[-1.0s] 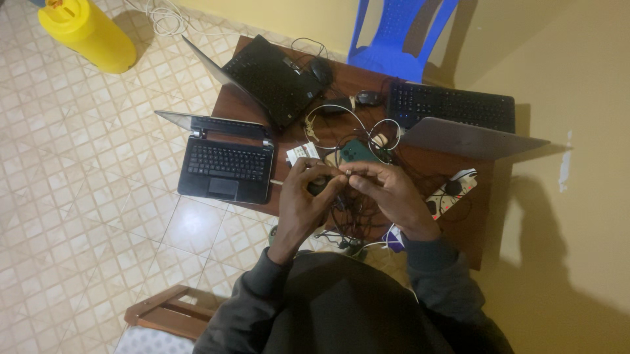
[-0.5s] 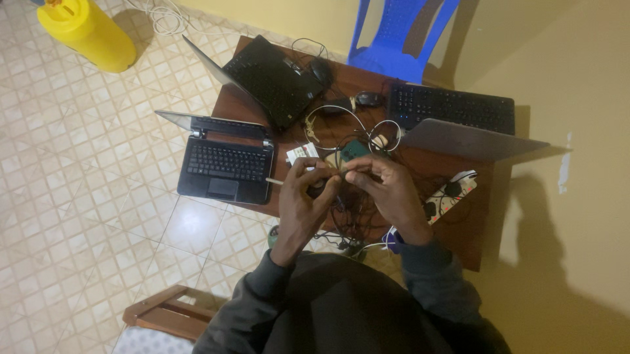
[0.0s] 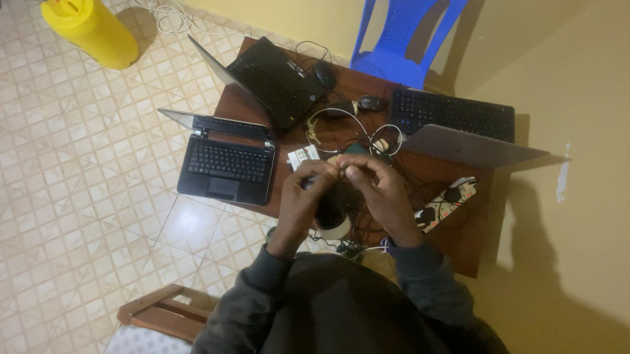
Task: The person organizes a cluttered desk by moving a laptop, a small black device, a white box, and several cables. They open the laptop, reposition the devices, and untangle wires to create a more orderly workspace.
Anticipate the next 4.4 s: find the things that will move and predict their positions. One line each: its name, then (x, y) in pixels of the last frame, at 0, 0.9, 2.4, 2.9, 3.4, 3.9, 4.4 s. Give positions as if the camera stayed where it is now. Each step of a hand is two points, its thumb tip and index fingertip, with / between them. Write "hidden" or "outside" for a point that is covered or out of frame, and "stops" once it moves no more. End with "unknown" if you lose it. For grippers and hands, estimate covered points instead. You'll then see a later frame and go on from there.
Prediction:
black cylindrical pump with silver spout: (330, 206) (309, 168) (289, 169) (299, 169) (313, 177) (330, 167) (354, 173)
thin black charging cable: (360, 211) (347, 209) (335, 207) (343, 209) (350, 212) (354, 217) hidden
left hand: (331, 174)/(333, 173) (315, 175)/(291, 134) (314, 184)/(275, 139) (324, 180)/(288, 133) (335, 187)/(296, 138) (344, 188)/(316, 125) (355, 193)/(340, 139)
right hand: (350, 172)/(343, 164) (348, 167)/(344, 160) (326, 174)/(323, 160) (331, 175)/(332, 162) (346, 181)/(346, 171) (350, 187)/(358, 159) (338, 190)/(369, 154)

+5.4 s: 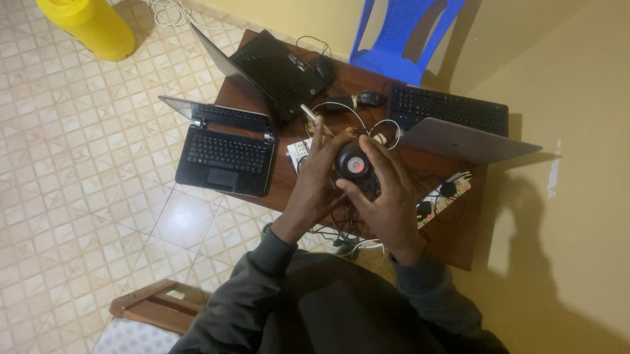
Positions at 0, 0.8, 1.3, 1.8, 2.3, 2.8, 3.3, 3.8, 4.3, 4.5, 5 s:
black cylindrical pump with silver spout: (354, 164) (346, 159) (349, 157) (349, 152) (369, 146) (370, 152) (330, 159) (301, 169) (290, 198) (286, 193) (281, 181)
thin black charging cable: hidden (363, 201) (363, 200) (363, 192) (383, 193) (382, 198) (340, 203) (341, 215) (341, 225) (338, 221) (296, 209)
left hand: (360, 183)/(349, 130) (351, 177)/(339, 128) (352, 176)/(349, 130) (354, 170)/(344, 126) (371, 158)/(358, 115) (370, 167)/(362, 130) (332, 176)/(326, 137) (301, 183)/(300, 150) (290, 204)/(289, 187) (286, 198)/(286, 182) (282, 198)/(280, 172)
right hand: (337, 184)/(363, 140) (367, 174)/(366, 180) (364, 174)/(365, 182) (365, 163)/(364, 171) (378, 159)/(382, 163) (381, 163)/(381, 167) (340, 174)/(344, 179) (314, 185)/(316, 188) (295, 210)/(300, 209) (293, 207)/(298, 206) (306, 203)/(308, 196)

